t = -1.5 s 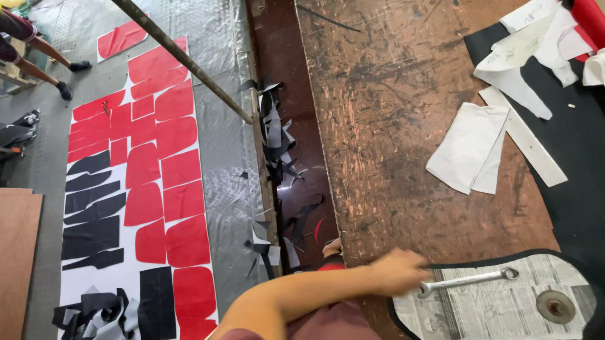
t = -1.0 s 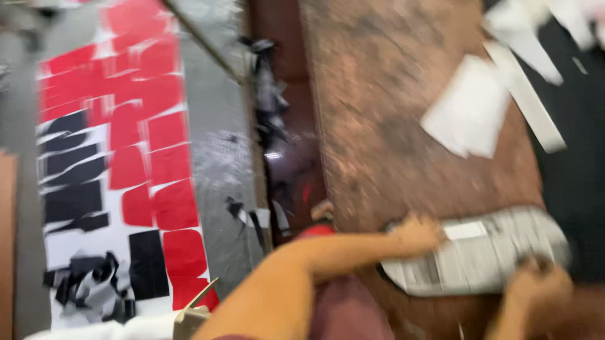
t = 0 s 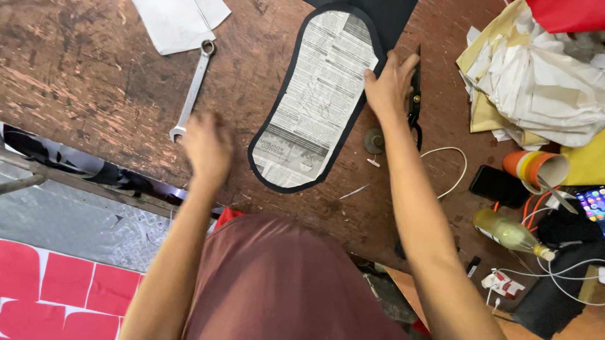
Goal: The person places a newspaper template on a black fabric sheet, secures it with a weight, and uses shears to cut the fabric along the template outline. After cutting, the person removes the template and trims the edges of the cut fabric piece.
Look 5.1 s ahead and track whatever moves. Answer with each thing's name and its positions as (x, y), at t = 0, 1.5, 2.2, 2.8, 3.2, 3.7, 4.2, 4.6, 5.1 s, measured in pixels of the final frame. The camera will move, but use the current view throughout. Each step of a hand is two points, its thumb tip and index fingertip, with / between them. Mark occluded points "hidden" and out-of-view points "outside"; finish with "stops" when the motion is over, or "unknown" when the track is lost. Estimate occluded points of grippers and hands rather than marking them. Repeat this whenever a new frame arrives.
newspaper template: (317, 99) (276, 154) (270, 147) (277, 135) (270, 135) (292, 151) (297, 194) (311, 180) (320, 179)
black fabric piece with grey backing: (317, 99) (275, 154) (270, 149) (256, 127) stops
left hand: (228, 136)/(214, 118) (298, 163)/(264, 129) (289, 155)/(266, 127) (282, 130)/(272, 110) (273, 129)/(273, 113) (294, 154)/(284, 123) (307, 169)/(297, 129) (308, 198)/(316, 176) (322, 177)/(331, 126)
right hand: (366, 77)/(391, 55) (358, 194)/(358, 191) (356, 177)/(356, 172) (341, 139)/(342, 136) (326, 115)/(326, 110) (321, 137)/(324, 129) (314, 174)/(311, 157) (331, 189)/(328, 179) (306, 190)/(340, 130)

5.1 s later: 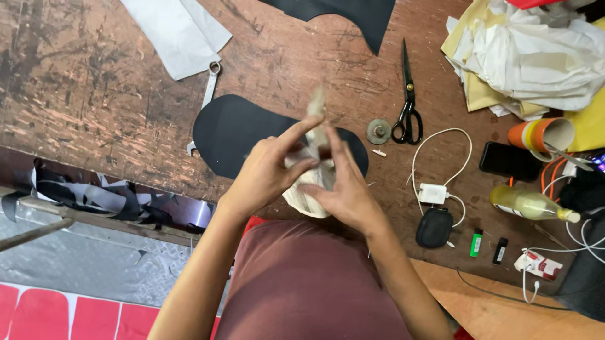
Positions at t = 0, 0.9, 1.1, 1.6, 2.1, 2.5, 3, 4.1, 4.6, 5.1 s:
newspaper template: (315, 170) (329, 181) (333, 180) (338, 177) (342, 170) (349, 158) (345, 155) (303, 132) (279, 71) (279, 71)
black fabric piece with grey backing: (260, 130) (260, 130) (260, 130) (260, 130) (260, 130) (260, 130) (260, 130) (260, 130) (260, 130) (292, 157)
left hand: (316, 167)/(317, 117) (336, 162)/(351, 129) (323, 173)/(337, 120) (299, 171)/(304, 137) (305, 169)/(290, 126) (310, 171)/(294, 128) (305, 175)/(302, 147) (270, 160)/(258, 136) (236, 100)/(223, 76) (226, 137)/(220, 131)
right hand: (304, 185)/(328, 123) (347, 196)/(348, 158) (355, 163)/(355, 150) (383, 170)/(380, 155) (389, 165)/(391, 160) (391, 153)/(394, 149) (381, 169)/(396, 147) (375, 167)/(375, 161) (386, 163)/(391, 158) (379, 174)/(392, 162)

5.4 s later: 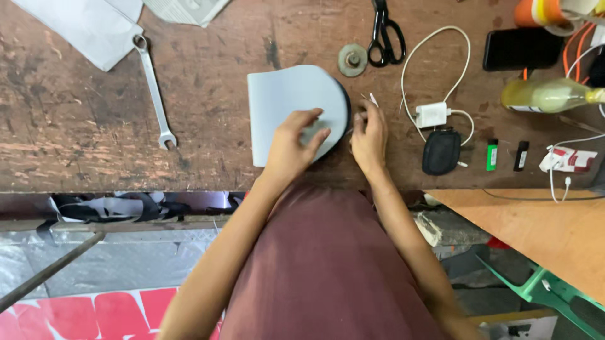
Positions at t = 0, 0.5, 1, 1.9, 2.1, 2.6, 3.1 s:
left hand: (321, 132)/(318, 112) (311, 147)/(307, 113) (315, 153)/(312, 117) (315, 147)/(310, 113) stops
right hand: (356, 117)/(362, 102) (346, 128)/(353, 109) (347, 129)/(352, 110) (339, 133)/(348, 108) (340, 135)/(348, 110) (336, 136)/(345, 109) (327, 139)/(335, 110)

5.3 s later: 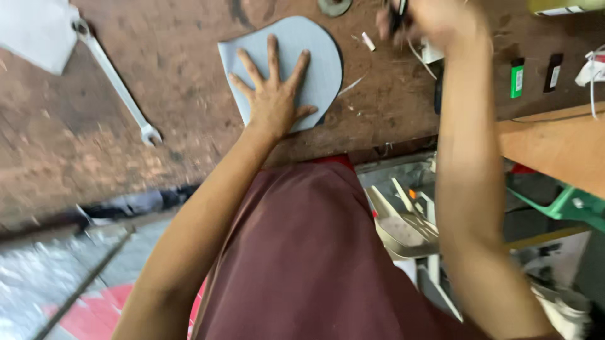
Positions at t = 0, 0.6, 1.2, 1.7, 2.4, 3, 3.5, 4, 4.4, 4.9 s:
black fabric piece with grey backing: (282, 74) (283, 74) (281, 83) (275, 91) (274, 93) (274, 91) (276, 89) (278, 82) (278, 82) (276, 86)
black tailor's shears: hidden (309, 191) (292, 171) (282, 169) (282, 167) (288, 162) (295, 159) (328, 191) (305, 167) (304, 154)
left hand: (315, 112)/(308, 52) (305, 123)/(310, 59) (306, 122)/(311, 60) (304, 124)/(306, 71) (304, 122)/(306, 73) (305, 122)/(307, 70) (305, 122)/(308, 69) (304, 123)/(310, 62) (303, 119)/(328, 63) (303, 123)/(331, 66)

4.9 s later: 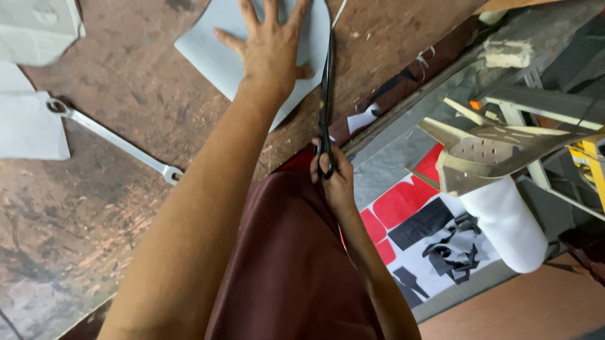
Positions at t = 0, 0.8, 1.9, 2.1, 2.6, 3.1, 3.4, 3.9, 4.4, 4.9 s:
black tailor's shears: (324, 111) (324, 109) (335, 95) (335, 93) (336, 92) (347, 84) (353, 75) (358, 58) (365, 39) (364, 22)
left hand: (307, 78)/outside (308, 79)/(301, 0) (305, 80)/outside (305, 80)/outside (304, 82)/outside (305, 79)/outside (303, 78)/outside (305, 79)/outside (304, 80)/outside (307, 79)/outside
right hand: (323, 156)/(315, 143) (320, 154)/(313, 141) (340, 145)/(331, 133) (341, 144)/(331, 130) (342, 141)/(331, 129) (358, 132)/(348, 123) (369, 123)/(359, 112) (388, 106)/(374, 95) (403, 84)/(388, 73) (409, 63)/(392, 56)

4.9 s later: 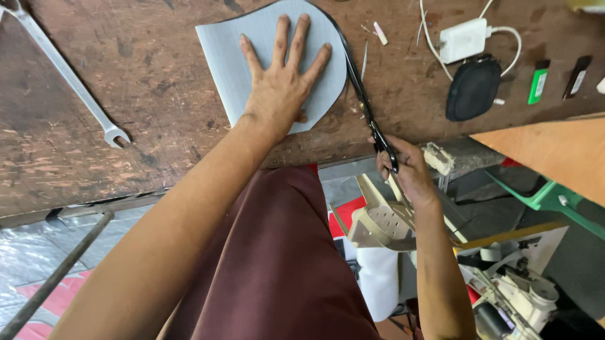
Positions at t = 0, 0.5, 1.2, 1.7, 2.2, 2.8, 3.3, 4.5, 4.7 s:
black tailor's shears: (365, 104) (375, 88) (378, 70) (376, 68) (380, 60) (385, 46) outside outside outside
left hand: (300, 120)/(329, 44) (295, 117)/(326, 39) (301, 120)/(326, 38) (301, 120)/(323, 33) (304, 118)/(324, 33) (305, 117)/(324, 35) (299, 66)/(310, 21) (306, 70)/(283, 9) (307, 72)/(281, 9)
right hand: (381, 155)/(371, 140) (405, 138)/(390, 118) (414, 113)/(398, 103) (416, 108)/(396, 101) (426, 103)/(402, 85) (436, 85)/(410, 72) outside outside outside

